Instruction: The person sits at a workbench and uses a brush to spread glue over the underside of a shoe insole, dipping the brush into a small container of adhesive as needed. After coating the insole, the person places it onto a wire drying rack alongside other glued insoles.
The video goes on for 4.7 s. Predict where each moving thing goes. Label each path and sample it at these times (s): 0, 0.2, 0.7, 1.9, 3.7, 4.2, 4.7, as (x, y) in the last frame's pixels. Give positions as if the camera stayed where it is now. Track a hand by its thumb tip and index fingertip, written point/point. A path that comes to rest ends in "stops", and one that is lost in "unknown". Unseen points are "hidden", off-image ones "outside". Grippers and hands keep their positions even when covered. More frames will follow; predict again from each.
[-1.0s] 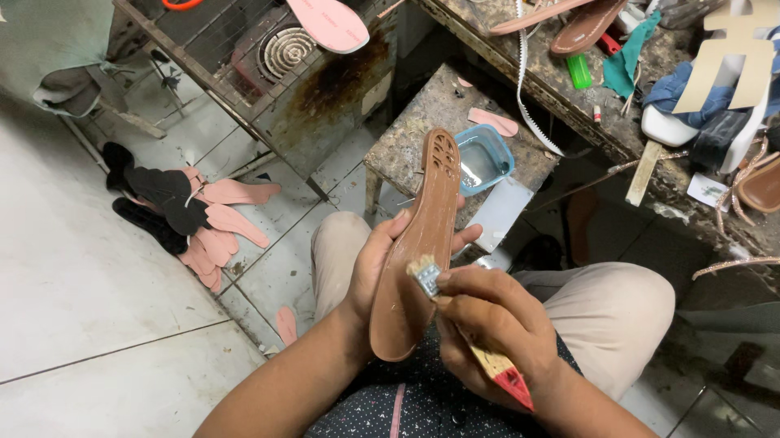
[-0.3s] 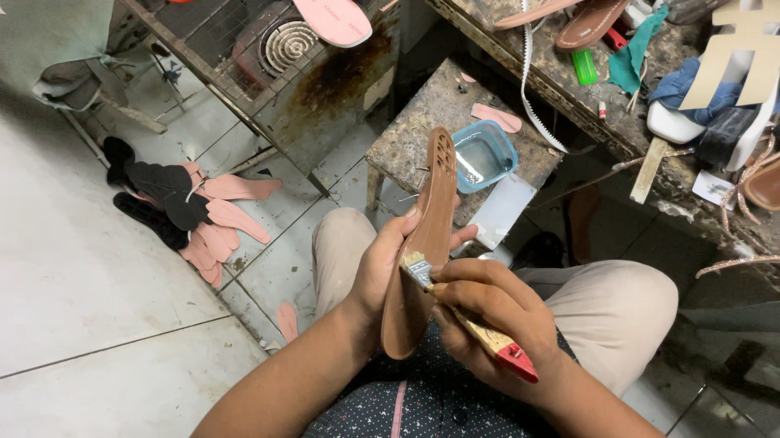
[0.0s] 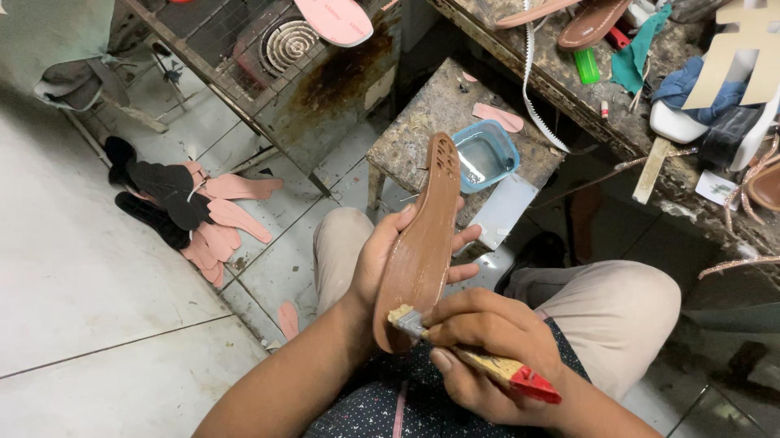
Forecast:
brown shoe insole: (422, 241) (421, 244) (386, 225) (409, 281) outside outside outside
wooden brush with red-tipped handle: (473, 355) (455, 332) (576, 197) hidden (666, 311) hidden hidden
left hand: (408, 209)/(454, 195) (407, 208)/(465, 195) (356, 195)/(423, 170) (381, 234)/(461, 244) outside unknown
right hand: (434, 344)/(436, 321) (437, 327)/(439, 306) (554, 198)/(562, 180) (524, 244)/(534, 190) outside outside outside

